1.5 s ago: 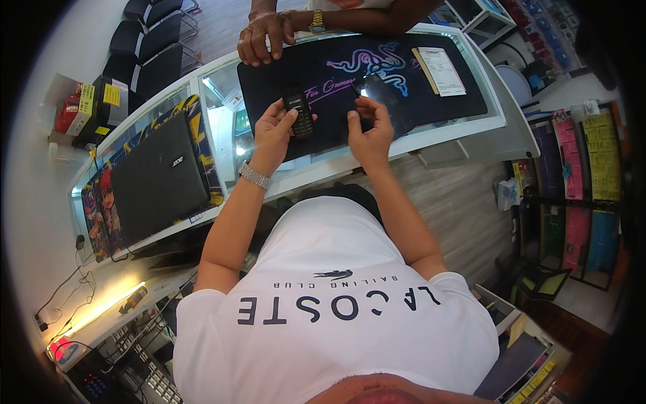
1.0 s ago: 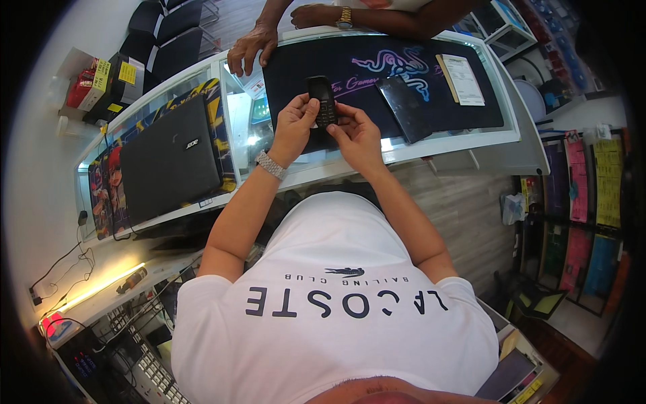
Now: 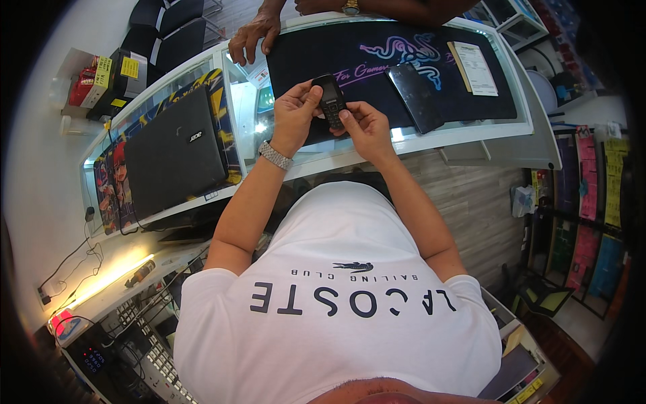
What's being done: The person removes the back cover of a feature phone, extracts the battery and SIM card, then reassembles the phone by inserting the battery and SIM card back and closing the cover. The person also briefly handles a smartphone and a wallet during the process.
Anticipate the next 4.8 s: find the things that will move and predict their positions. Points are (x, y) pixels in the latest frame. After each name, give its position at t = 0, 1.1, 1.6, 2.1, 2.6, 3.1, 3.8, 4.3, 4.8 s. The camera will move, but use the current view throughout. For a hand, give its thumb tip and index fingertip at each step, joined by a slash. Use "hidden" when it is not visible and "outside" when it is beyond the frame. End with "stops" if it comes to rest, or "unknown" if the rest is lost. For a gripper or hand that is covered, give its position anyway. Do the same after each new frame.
black feature phone: (330, 101) (337, 93) (315, 103) (308, 115) (305, 119) (316, 114) (325, 121) (332, 119) (330, 119)
black phone back cover: hidden (340, 91) (325, 104) (347, 109) stops
left hand: (317, 89)/(322, 83) (341, 105)/(330, 85) (310, 107)/(314, 94) (301, 113)/(312, 100) (306, 119)/(312, 104) (312, 118)/(314, 102) (322, 123)/(323, 115) (324, 131)/(326, 124) (323, 133)/(326, 129)
right hand: (341, 113)/(338, 111) (341, 111)/(342, 107) (335, 123)/(337, 108) (360, 115)/(361, 105) (359, 117)/(360, 109) (325, 135)/(328, 120) (333, 129)/(331, 129) (340, 125)/(342, 129) (338, 126)/(342, 131)

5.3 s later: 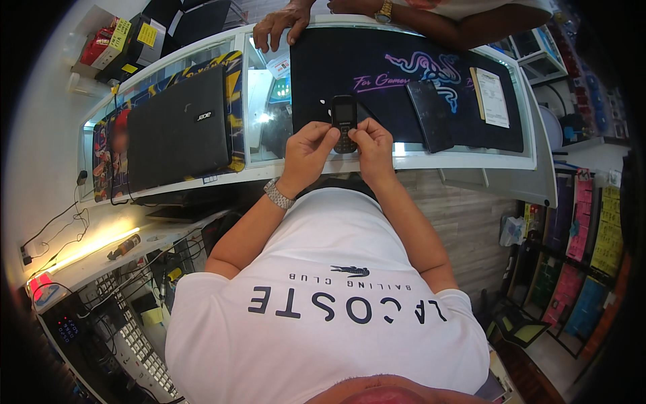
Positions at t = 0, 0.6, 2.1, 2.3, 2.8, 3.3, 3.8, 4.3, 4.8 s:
black feature phone: (344, 124) (344, 123) (344, 123) (344, 123) (343, 124) (344, 124) (344, 124) (350, 89) (310, 70)
left hand: (335, 135)/(338, 131) (335, 134)/(339, 130) (336, 133)/(339, 130) (336, 134)/(339, 130) (336, 134)/(339, 130) (336, 133)/(339, 131) (336, 134)/(339, 131) (345, 99)/(344, 91) (294, 62)/(326, 61)
right hand: (350, 131)/(354, 137) (351, 130)/(353, 136) (350, 129)/(353, 135) (349, 129)/(353, 135) (349, 129)/(353, 135) (349, 129)/(353, 135) (350, 129)/(353, 135) (349, 111)/(350, 101) (346, 106)/(352, 92)

